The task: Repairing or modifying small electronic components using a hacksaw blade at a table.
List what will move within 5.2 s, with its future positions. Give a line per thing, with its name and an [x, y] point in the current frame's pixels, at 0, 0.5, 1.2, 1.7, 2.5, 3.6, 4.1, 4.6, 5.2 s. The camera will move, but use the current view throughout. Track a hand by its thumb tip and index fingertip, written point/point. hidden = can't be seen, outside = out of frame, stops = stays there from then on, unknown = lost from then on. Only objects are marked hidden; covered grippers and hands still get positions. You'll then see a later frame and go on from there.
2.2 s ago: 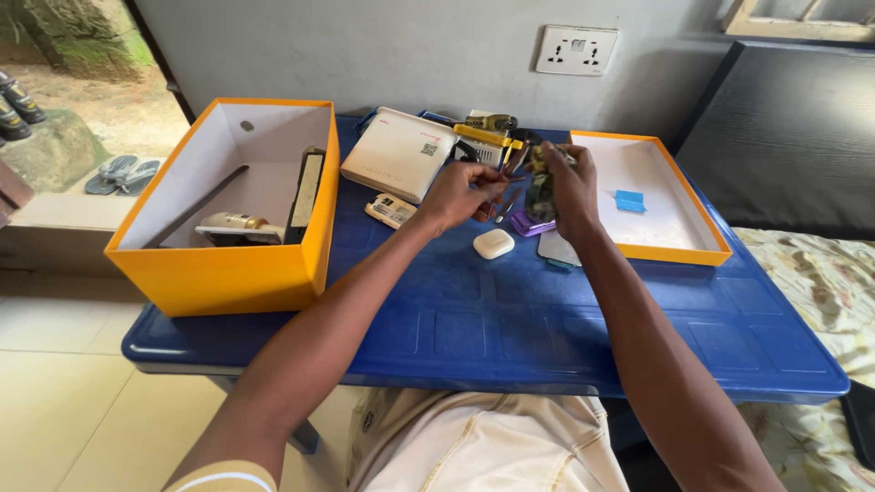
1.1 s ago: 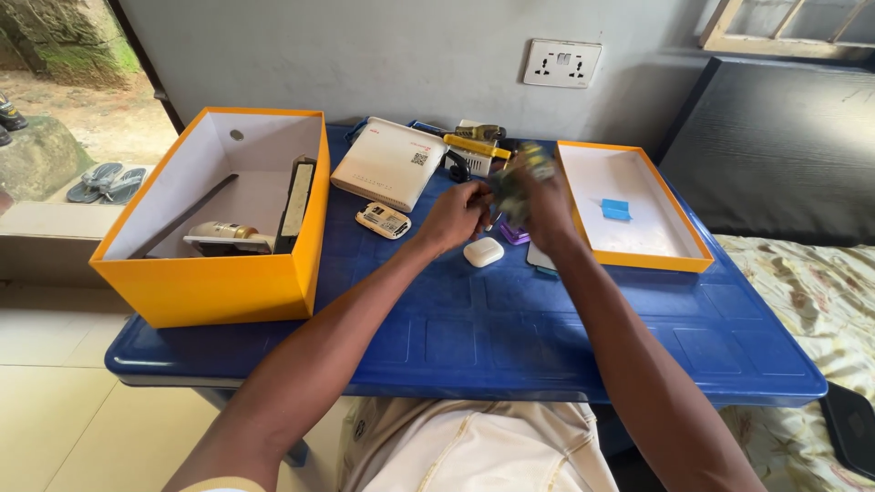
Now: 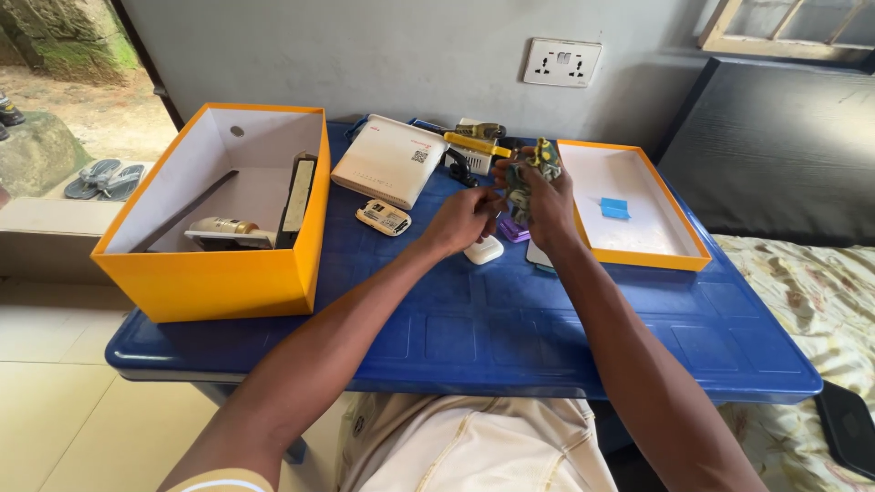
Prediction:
small red-handled brush with brass ferrule: [494, 213] [491, 215] [498, 205] [496, 206] [507, 174] [503, 197] [518, 166] [515, 167] [514, 191]
right hand: [524, 165]/[521, 150] [517, 164]/[514, 150] [526, 160]/[524, 145] [519, 164]/[516, 150] [505, 175]/[506, 159] [523, 159]/[527, 141] [511, 164]/[513, 147] [514, 163]/[517, 144] [537, 156]/[544, 137]

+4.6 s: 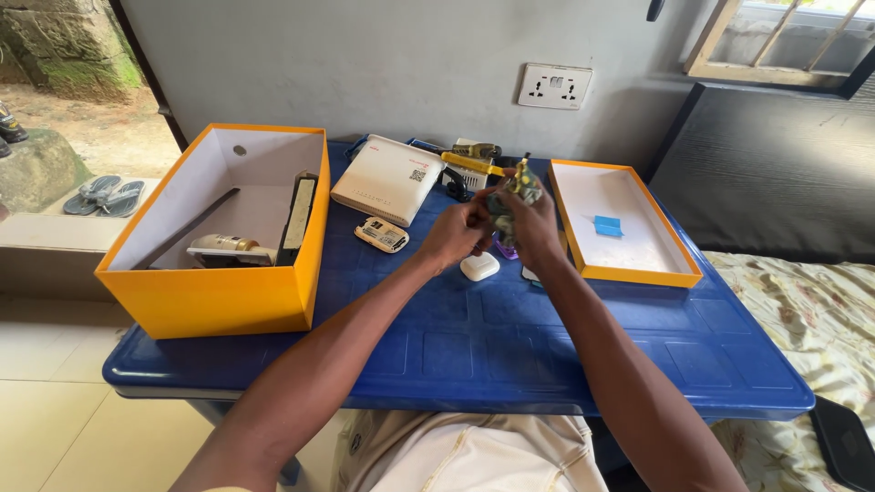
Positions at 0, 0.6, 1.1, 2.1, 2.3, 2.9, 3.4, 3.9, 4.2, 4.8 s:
green and yellow patterned cloth: [514, 193] [534, 192] [539, 191] [521, 194] [518, 196] [512, 197] [523, 193] [494, 203] [496, 204] [522, 185]
small red-handled brush with brass ferrule: [509, 189] [508, 212] [511, 213] [513, 190] [516, 186] [511, 186] [497, 185] [483, 184] [470, 187] [461, 176]
left hand: [496, 225]/[493, 231] [501, 224]/[503, 231] [503, 220]/[504, 236] [506, 226]/[498, 232] [502, 221]/[496, 226] [491, 219]/[488, 224] [505, 223]/[498, 233] [479, 186]/[483, 180] [471, 175]/[472, 179] [457, 169]/[460, 176]
right hand: [508, 185]/[511, 167] [530, 179]/[536, 161] [530, 180]/[536, 159] [514, 186]/[516, 167] [510, 186]/[513, 167] [504, 186]/[504, 168] [517, 183]/[523, 161] [483, 211]/[492, 171] [482, 220]/[485, 166] [498, 200]/[505, 159]

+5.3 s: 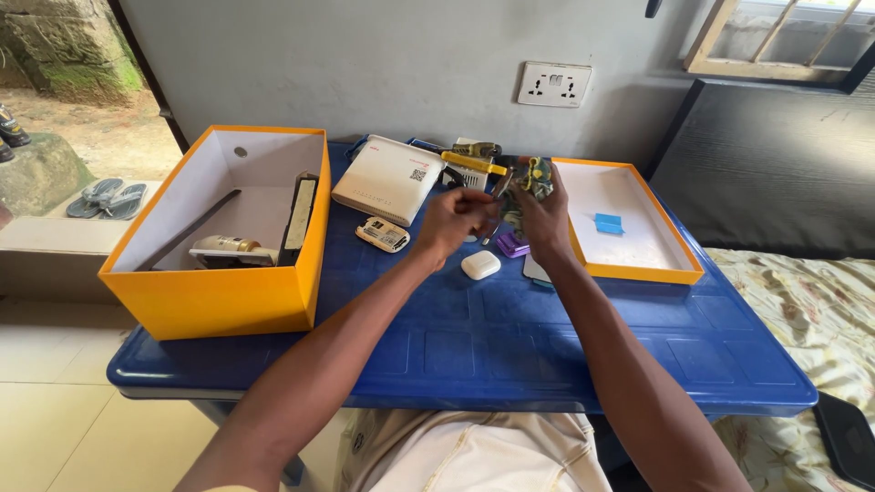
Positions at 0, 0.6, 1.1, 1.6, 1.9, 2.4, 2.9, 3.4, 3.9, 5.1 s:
green and yellow patterned cloth: [529, 189] [547, 180] [524, 189] [516, 193] [537, 186] [514, 193] [531, 191] [540, 188] [545, 187] [515, 194]
small red-handled brush with brass ferrule: [498, 201] [494, 213] [493, 210] [491, 217] [496, 207] [496, 197] [500, 212] [507, 210] [517, 203] [508, 193]
left hand: [490, 206]/[489, 204] [507, 228]/[504, 200] [498, 220]/[491, 207] [495, 217]/[490, 210] [506, 217]/[497, 214] [493, 216]/[491, 210] [498, 215]/[504, 207] [501, 214]/[510, 215] [498, 212]/[506, 213] [491, 220]/[490, 209]
right hand: [510, 183]/[518, 160] [537, 176]/[553, 150] [516, 181]/[523, 157] [507, 185]/[516, 167] [530, 178]/[540, 151] [505, 188]/[512, 168] [526, 178]/[538, 155] [532, 177]/[546, 156] [544, 171]/[556, 149] [510, 189]/[519, 164]

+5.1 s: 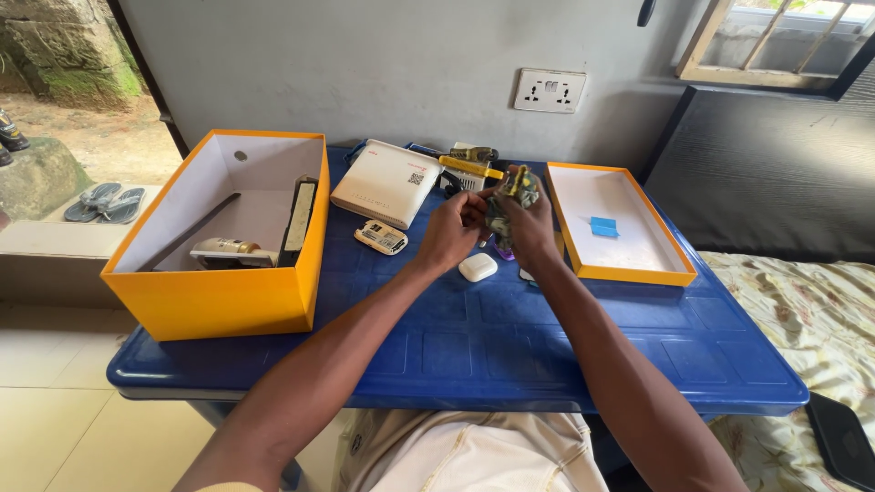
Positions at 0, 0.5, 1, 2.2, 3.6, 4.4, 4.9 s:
green and yellow patterned cloth: [511, 197] [538, 193] [485, 214] [553, 188] [514, 193] [533, 191] [481, 216]
small red-handled brush with brass ferrule: [505, 195] [475, 190] [473, 191] [489, 225] [487, 225] [485, 229] [466, 187]
left hand: [488, 222]/[487, 211] [472, 192]/[475, 191] [474, 191]/[484, 181] [497, 214]/[501, 223] [488, 217]/[493, 221] [495, 218]/[500, 232] [474, 185]/[468, 190]
right hand: [507, 191]/[515, 167] [535, 180]/[536, 158] [471, 219]/[473, 188] [549, 175]/[563, 152] [490, 203]/[499, 167] [514, 191]/[524, 164] [462, 216]/[471, 188]

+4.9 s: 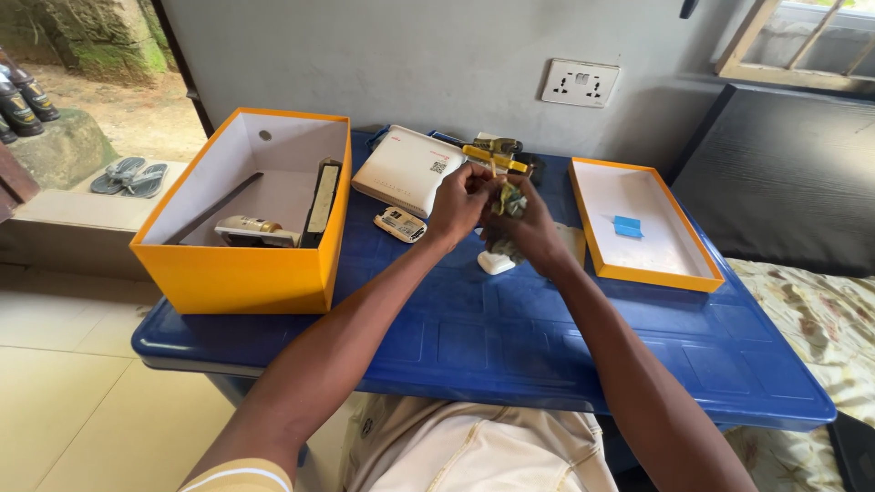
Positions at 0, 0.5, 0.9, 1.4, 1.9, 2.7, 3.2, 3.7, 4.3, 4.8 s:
green and yellow patterned cloth: [506, 210] [504, 205] [435, 181] [252, 238] [347, 184] [517, 209] [532, 206] [531, 181] [514, 189] [547, 185]
small red-handled brush with brass ferrule: [492, 180] [476, 154] [378, 137] [224, 243] hidden hidden hidden hidden hidden hidden
thin red-handled brush: hidden hidden hidden [477, 203] [477, 203] [501, 198] [503, 193] [505, 188] [502, 193] [510, 189]
left hand: [500, 178]/[494, 183] [486, 152]/[471, 156] [389, 131]/[371, 112] [201, 240]/[208, 233] [297, 214]/[288, 211] [578, 232]/[560, 210] [589, 219]/[559, 192] [513, 193]/[509, 180] [504, 194]/[504, 193] [499, 189]/[509, 211]
right hand: [487, 210]/[497, 182] [483, 203]/[489, 179] [412, 186]/[411, 168] [261, 244]/[249, 233] [358, 199]/[331, 171] [520, 220]/[514, 200] [518, 235]/[504, 214] [513, 179]/[517, 171] [509, 180]/[516, 153] [558, 164]/[558, 154]

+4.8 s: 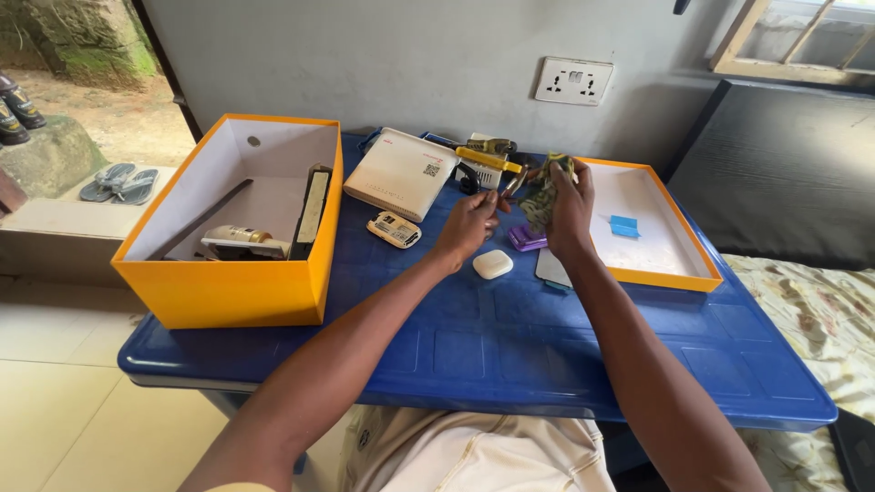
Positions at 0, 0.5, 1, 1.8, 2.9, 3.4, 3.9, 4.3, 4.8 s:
green and yellow patterned cloth: [545, 189] [523, 188] [533, 189] [525, 191] [541, 189] [533, 197] [527, 195] [531, 193] [500, 198]
thin red-handled brush: [507, 193] [502, 201] [502, 205] [501, 208] [519, 201] [519, 199] [519, 192] [529, 182] [493, 179]
left hand: [495, 192]/[506, 215] [503, 193]/[509, 218] [500, 183]/[517, 215] [502, 189]/[514, 223] [520, 209]/[513, 232] [516, 206]/[513, 226] [511, 208]/[510, 226] [518, 207]/[521, 219] [499, 174]/[502, 182]
right hand: [556, 166]/[556, 157] [514, 178]/[512, 156] [539, 164]/[532, 153] [530, 172]/[516, 164] [540, 170]/[559, 147] [530, 176]/[547, 151] [520, 180]/[538, 152] [527, 178]/[541, 153] [486, 207]/[508, 154]

